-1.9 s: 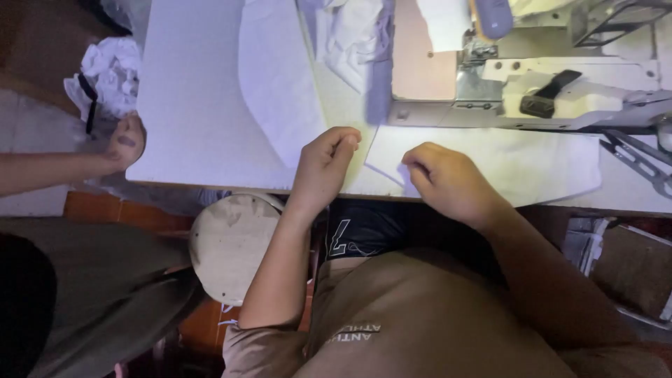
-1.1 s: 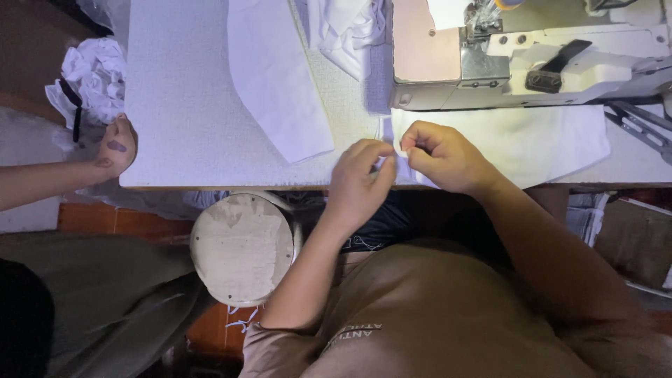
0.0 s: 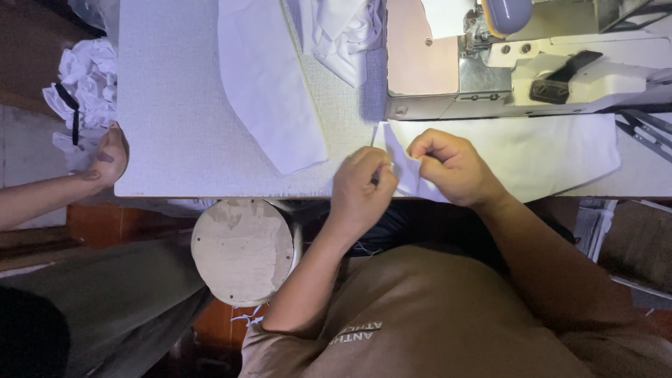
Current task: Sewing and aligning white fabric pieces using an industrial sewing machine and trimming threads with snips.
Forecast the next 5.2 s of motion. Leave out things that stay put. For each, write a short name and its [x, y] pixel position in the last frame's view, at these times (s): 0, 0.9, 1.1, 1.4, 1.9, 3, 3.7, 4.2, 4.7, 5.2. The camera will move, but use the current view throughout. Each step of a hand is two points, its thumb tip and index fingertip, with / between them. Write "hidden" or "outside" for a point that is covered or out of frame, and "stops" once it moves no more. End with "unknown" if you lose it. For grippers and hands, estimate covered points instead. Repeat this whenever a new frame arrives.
white fabric sleeve piece: [509, 155] [511, 155] [510, 154] [514, 150] [517, 162] [518, 152] [487, 147] [485, 142] [480, 139] [455, 167]
left hand: [387, 167]/[387, 171] [372, 161]/[374, 166] [371, 164]/[379, 159] [394, 140]/[387, 142] [409, 153]/[413, 160] [414, 163]/[417, 164] [391, 159]/[386, 161] [387, 159]/[385, 159] [393, 159]/[392, 157] [463, 68]/[472, 81]
right hand: [421, 160]/[415, 160] [429, 154]/[429, 155] [426, 156]/[429, 156] [419, 174]/[412, 171] [563, 171]/[571, 148] [571, 182]/[560, 171] [509, 164]/[510, 167] [507, 155]/[506, 156] [505, 156]/[503, 161] [466, 206]/[455, 216]

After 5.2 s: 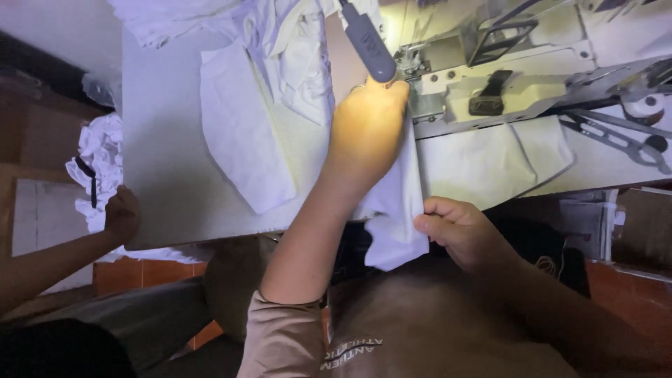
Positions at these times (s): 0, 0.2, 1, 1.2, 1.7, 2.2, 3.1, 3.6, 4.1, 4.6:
white fabric sleeve piece: [401, 184] [412, 179] [421, 180] [425, 175] [421, 181] [411, 154] [388, 127] [391, 138] [387, 145] [382, 148]
left hand: [390, 100]/[398, 109] [394, 96]/[398, 107] [452, 121]/[416, 85] [457, 116]/[423, 82] [451, 114]/[418, 82] [380, 112]/[386, 72] [404, 224]/[406, 175] [397, 221]/[407, 191] [413, 240]/[416, 228] [413, 257]/[416, 246]
right hand: [421, 217]/[414, 228] [424, 210]/[414, 216] [434, 193]/[421, 194] [439, 190]/[428, 193] [433, 195]/[435, 194] [430, 204]/[421, 210] [412, 200]/[410, 208] [428, 221]/[428, 239] [432, 235]/[424, 239] [416, 237]/[421, 210]

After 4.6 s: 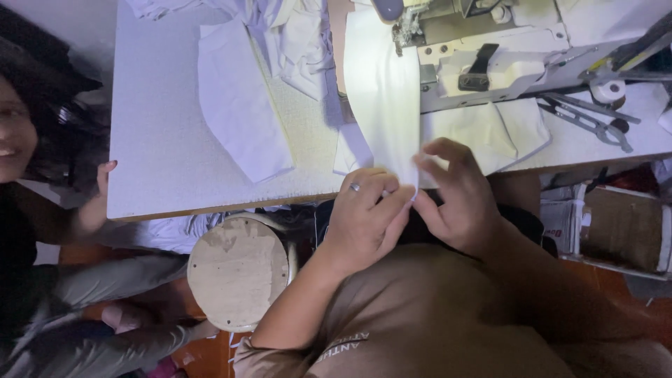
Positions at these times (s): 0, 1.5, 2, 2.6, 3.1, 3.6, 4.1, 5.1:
white fabric sleeve piece: [384, 100] [382, 41] [361, 9] outside outside [389, 34] [382, 35] [364, 39]
left hand: [409, 202]/[413, 192] [399, 68]/[390, 63] [390, 53]/[385, 44] [380, 29]/[379, 14] [376, 30]/[369, 2] [379, 5]/[381, 16] outside [335, 10]/[329, 20]
right hand: [411, 189]/[417, 161] [416, 89]/[417, 94] [413, 73]/[415, 77] [397, 91]/[409, 56] [423, 130]/[433, 105] [438, 157]/[440, 154] [385, 159]/[388, 158] [466, 149]/[469, 140]

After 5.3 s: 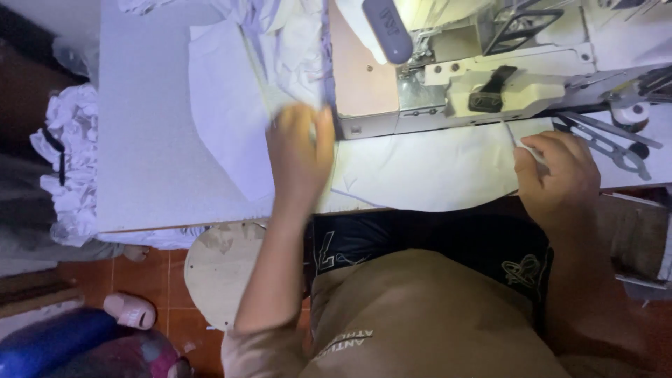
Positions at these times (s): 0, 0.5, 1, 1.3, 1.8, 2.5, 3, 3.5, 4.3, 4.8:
white fabric sleeve piece: [428, 166] [439, 164] [403, 175] [382, 185] [362, 203] [452, 165] [435, 158] [431, 155] [422, 163] [397, 171]
left hand: [331, 111]/[321, 127] [418, 172]/[425, 170] [398, 168]/[403, 177] [374, 177]/[371, 196] [288, 146]/[288, 165] [373, 178]/[379, 180] [348, 175]/[353, 183] [354, 168]/[351, 175] [336, 159]/[338, 158] [382, 93]/[388, 92]
right hand: [521, 150]/[524, 142] [495, 151]/[491, 155] [417, 179]/[410, 167] [399, 184]/[377, 163] [443, 239]/[433, 238] [503, 194]/[499, 178] [458, 175]/[456, 177] [458, 163]/[460, 167] [433, 179]/[431, 175] [417, 201]/[406, 205]

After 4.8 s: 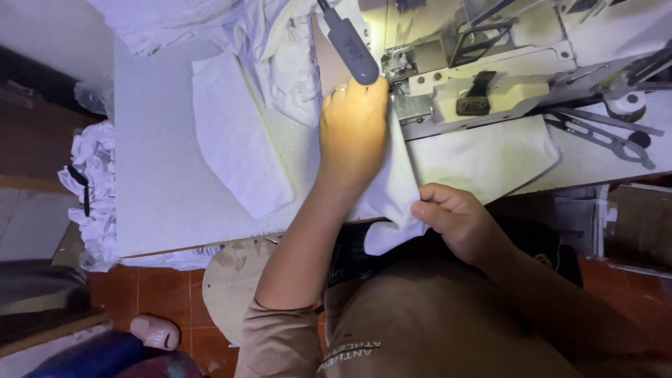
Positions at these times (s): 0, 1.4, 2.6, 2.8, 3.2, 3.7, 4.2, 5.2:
white fabric sleeve piece: [394, 178] [413, 182] [415, 180] [415, 180] [418, 175] [413, 176] [401, 152] [389, 150]
left hand: [370, 106]/[376, 105] [442, 137]/[403, 95] [438, 131]/[397, 93] [436, 129]/[393, 92] [441, 121]/[402, 82] [438, 123]/[400, 85] [377, 106]/[379, 92] [407, 227]/[411, 198]
right hand: [414, 206]/[405, 211] [432, 195]/[421, 198] [429, 184]/[420, 188] [431, 181]/[421, 188] [436, 178]/[424, 179] [428, 186]/[420, 186] [423, 189]/[416, 201] [416, 227]/[410, 239]

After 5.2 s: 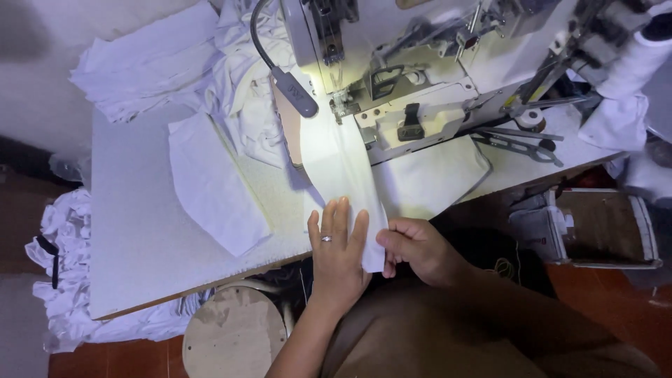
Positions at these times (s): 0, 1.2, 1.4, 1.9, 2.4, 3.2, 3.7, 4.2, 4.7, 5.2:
white fabric sleeve piece: [341, 173] [343, 175] [339, 181] [346, 173] [342, 161] [339, 155] stops
white thread spool: [635, 61] [635, 61] [635, 61] [635, 61] [635, 61] outside [485, 131] [424, 143] [408, 175] [443, 162]
left hand: [369, 240]/[367, 212] [373, 255]/[376, 238] [371, 265]/[373, 247] [377, 247]/[379, 236] [376, 216]/[382, 216] [420, 228]/[414, 204] [520, 155]/[517, 100] [453, 152]/[435, 119] [429, 187]/[421, 154] [463, 171]/[449, 138]
right hand: [376, 237]/[374, 250] [382, 249]/[393, 264] [382, 257]/[382, 264] [385, 244]/[392, 254] [485, 214]/[476, 210] outside [496, 197]/[515, 180] [531, 188]/[520, 195] [499, 185]/[495, 196] [479, 177]/[491, 147]

